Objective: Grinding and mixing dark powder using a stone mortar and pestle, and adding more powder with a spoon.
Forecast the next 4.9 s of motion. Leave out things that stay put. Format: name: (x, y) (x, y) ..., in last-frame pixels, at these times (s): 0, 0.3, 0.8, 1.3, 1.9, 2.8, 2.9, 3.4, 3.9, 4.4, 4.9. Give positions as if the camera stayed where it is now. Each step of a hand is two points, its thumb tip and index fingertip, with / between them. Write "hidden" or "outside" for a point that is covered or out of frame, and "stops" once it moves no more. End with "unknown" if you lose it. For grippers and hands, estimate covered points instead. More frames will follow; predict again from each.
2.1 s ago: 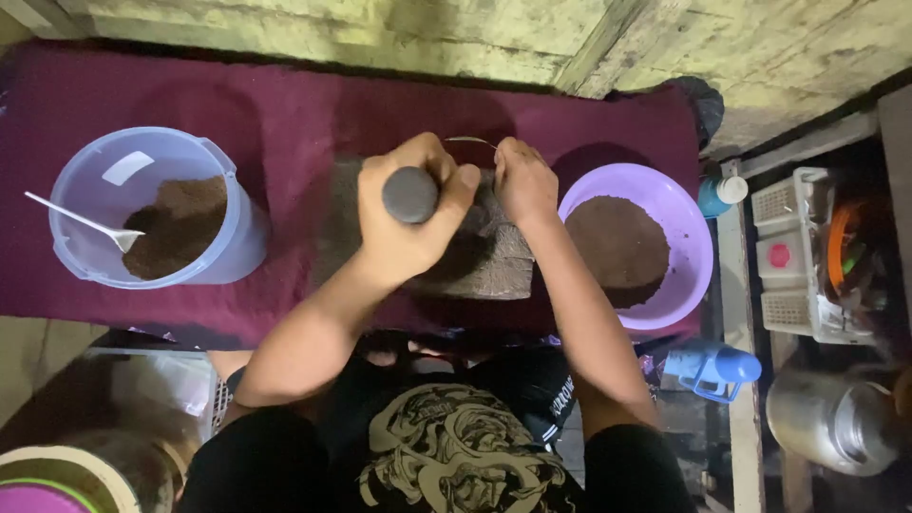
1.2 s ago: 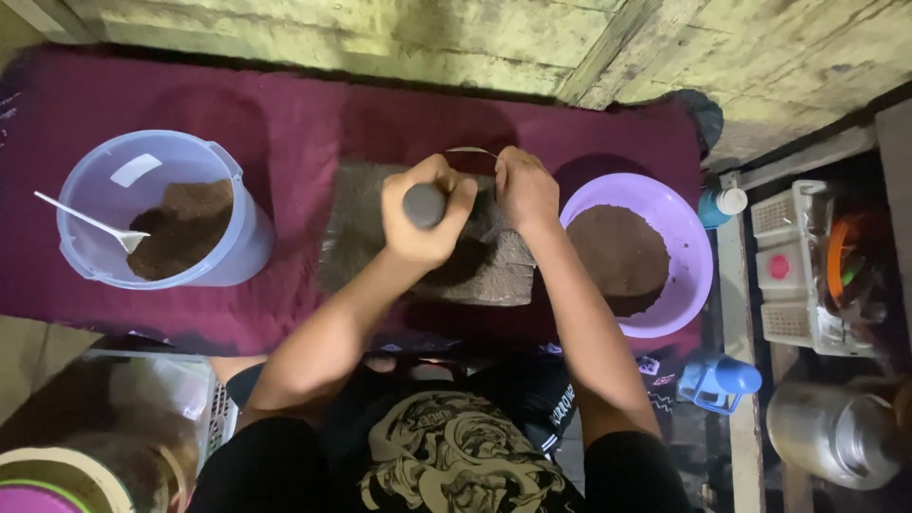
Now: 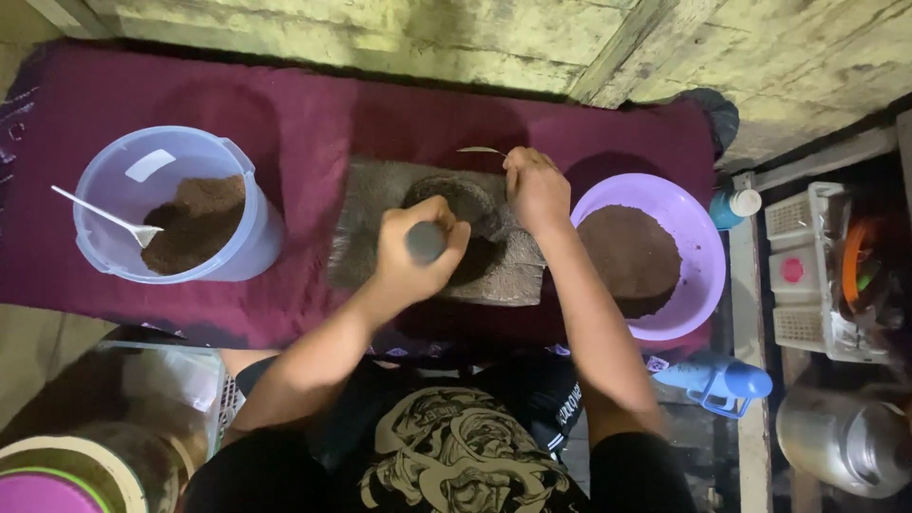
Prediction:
long dark pestle: (425, 241) (427, 222) (426, 225) (436, 214) (446, 215) (470, 214) (458, 216) (437, 209) (424, 221) (424, 233) (430, 199)
left hand: (460, 219)/(442, 243) (466, 198)/(444, 229) (465, 198)/(445, 229) (474, 199)/(454, 224) (491, 197)/(466, 225) (505, 198)/(486, 221) (502, 196)/(476, 219) (479, 189)/(458, 214) (467, 202)/(449, 221) (460, 212)/(445, 234) (466, 181)/(455, 203)

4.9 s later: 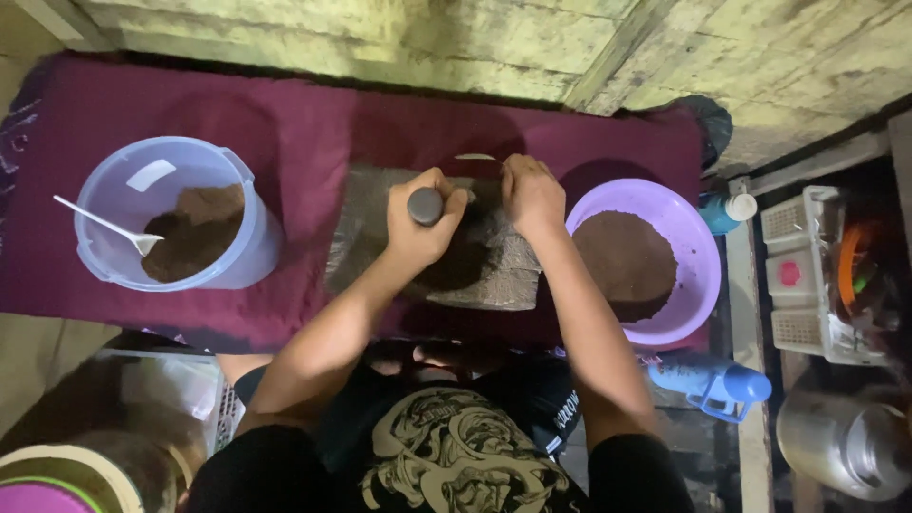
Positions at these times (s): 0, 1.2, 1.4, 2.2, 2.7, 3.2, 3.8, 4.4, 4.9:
long dark pestle: (425, 205) (440, 171) (435, 204) (375, 203) (375, 229) (393, 235) (434, 252) (453, 235) (419, 243)
left hand: (460, 187)/(449, 209) (476, 170)/(458, 180) (461, 136)/(439, 170) (441, 182)/(417, 224) (438, 204)/(414, 240) (448, 212)/(417, 242) (480, 232)/(451, 254) (496, 219)/(470, 239) (468, 219)/(438, 246)

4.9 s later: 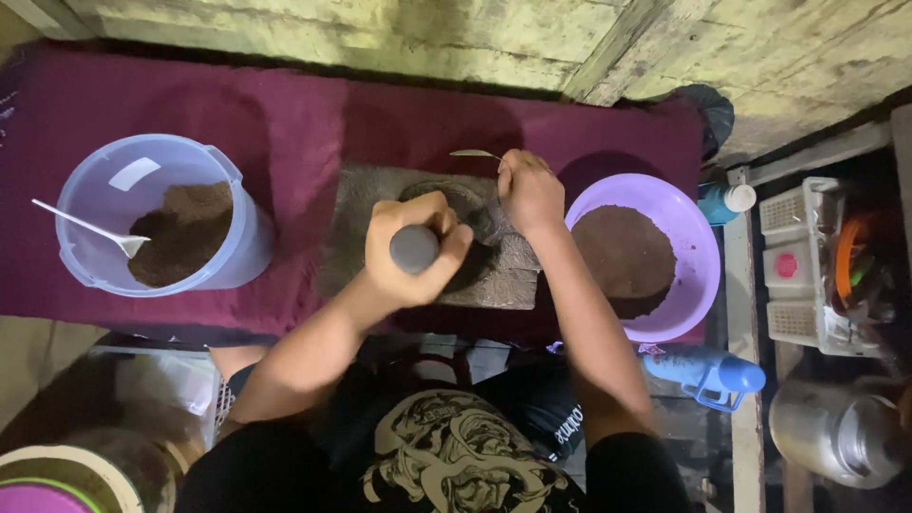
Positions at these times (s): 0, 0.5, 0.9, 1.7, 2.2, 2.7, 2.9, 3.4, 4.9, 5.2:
long dark pestle: (413, 248) (392, 234) (402, 227) (433, 225) (420, 232) (419, 231) (439, 215) (460, 214) (440, 214) (419, 226)
left hand: (464, 223)/(433, 250) (436, 212)/(413, 239) (445, 202)/(423, 227) (462, 209)/(443, 232) (455, 228)/(445, 238) (462, 212)/(440, 237) (467, 202)/(452, 225) (488, 213)/(475, 222) (469, 203)/(456, 219) (463, 207)/(444, 228)

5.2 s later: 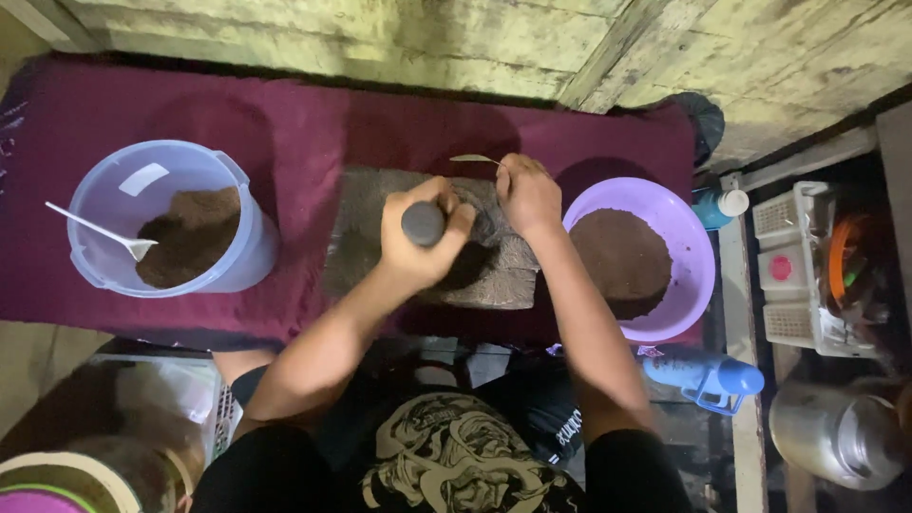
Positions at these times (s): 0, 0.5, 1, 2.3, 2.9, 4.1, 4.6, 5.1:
long dark pestle: (423, 224) (433, 211) (413, 207) (403, 150) stops
metal spoon: (490, 160) (490, 160) (490, 161) (493, 157) (467, 221) (463, 232) (457, 227) (456, 240)
left hand: (466, 205)/(447, 226) (464, 203)/(449, 221) (450, 192)/(433, 214) (397, 79)/(386, 89) (394, 92)/(397, 100) (397, 91)/(390, 98) (394, 92)/(402, 92) (395, 85)/(393, 96)
right hand: (502, 168)/(504, 180) (502, 169)/(504, 181) (503, 171)/(504, 181) (516, 175)/(505, 167) (481, 230)/(472, 214) (496, 248)/(469, 224) (477, 239)/(466, 232) (477, 253)/(466, 236)

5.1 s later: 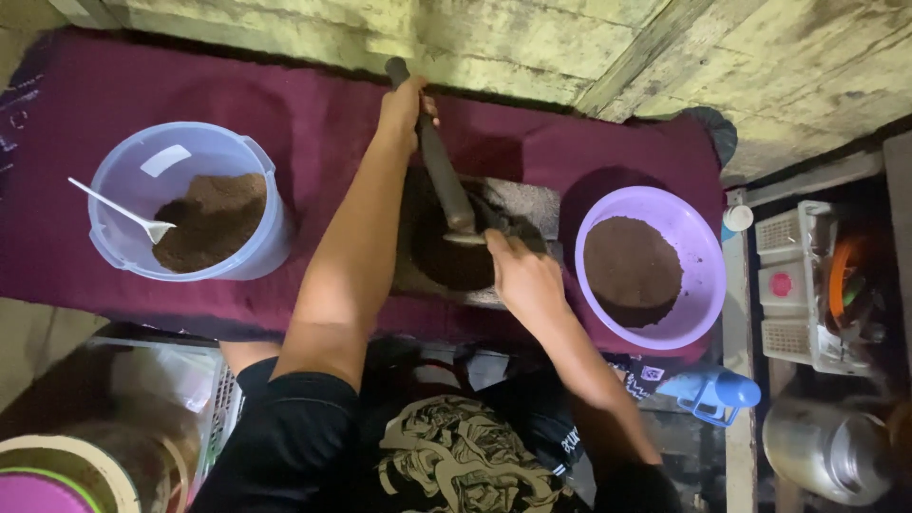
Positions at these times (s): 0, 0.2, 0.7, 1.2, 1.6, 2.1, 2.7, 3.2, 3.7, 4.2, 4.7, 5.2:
long dark pestle: (433, 150) (439, 146) (445, 143) (447, 141) (449, 140) (448, 138) (446, 135) (468, 79) (471, 190) (454, 252) (444, 260) (446, 227)
metal spoon: (482, 239) (506, 227) (513, 222) (511, 220) (504, 232) (509, 222) (523, 147) (526, 139) (525, 142) (530, 139) (491, 170) (486, 170)
left hand: (426, 81)/(424, 92) (430, 84)/(430, 89) (420, 91)/(411, 87) (424, 88)/(417, 85) (425, 85)/(419, 84) (425, 83)/(419, 84) (427, 78)/(422, 77) (506, 70)/(489, 72) (522, 172)/(499, 202) (512, 225)/(482, 258) (497, 233)/(470, 268) (501, 196)/(478, 234)
right hand: (502, 253)/(492, 236) (521, 258)/(520, 233) (516, 253)/(521, 229) (516, 249)/(523, 228) (520, 256)/(510, 243) (522, 251)/(521, 229) (534, 142)/(530, 155) (536, 139)/(534, 150) (533, 141)/(532, 158) (530, 142)/(535, 145) (498, 154)/(506, 170) (491, 158)/(505, 174)

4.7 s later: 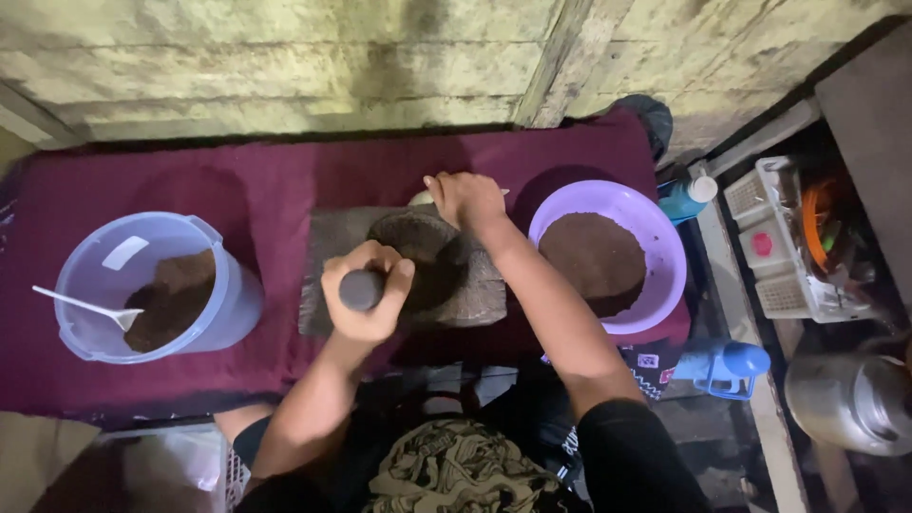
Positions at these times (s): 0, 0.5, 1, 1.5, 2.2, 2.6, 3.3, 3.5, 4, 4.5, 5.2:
long dark pestle: (361, 289) (349, 258) (365, 249) (376, 239) (364, 282) (354, 281) (373, 258) (375, 246) (376, 246) (395, 258) (350, 277)
left hand: (406, 254)/(387, 292) (396, 220)/(383, 258) (404, 217)/(396, 252) (411, 212)/(402, 240) (405, 237)/(391, 276) (399, 247)/(386, 281) (399, 237)/(392, 257) (399, 218)/(392, 252) (401, 229)/(394, 251) (422, 237)/(417, 261) (396, 236)/(380, 276)

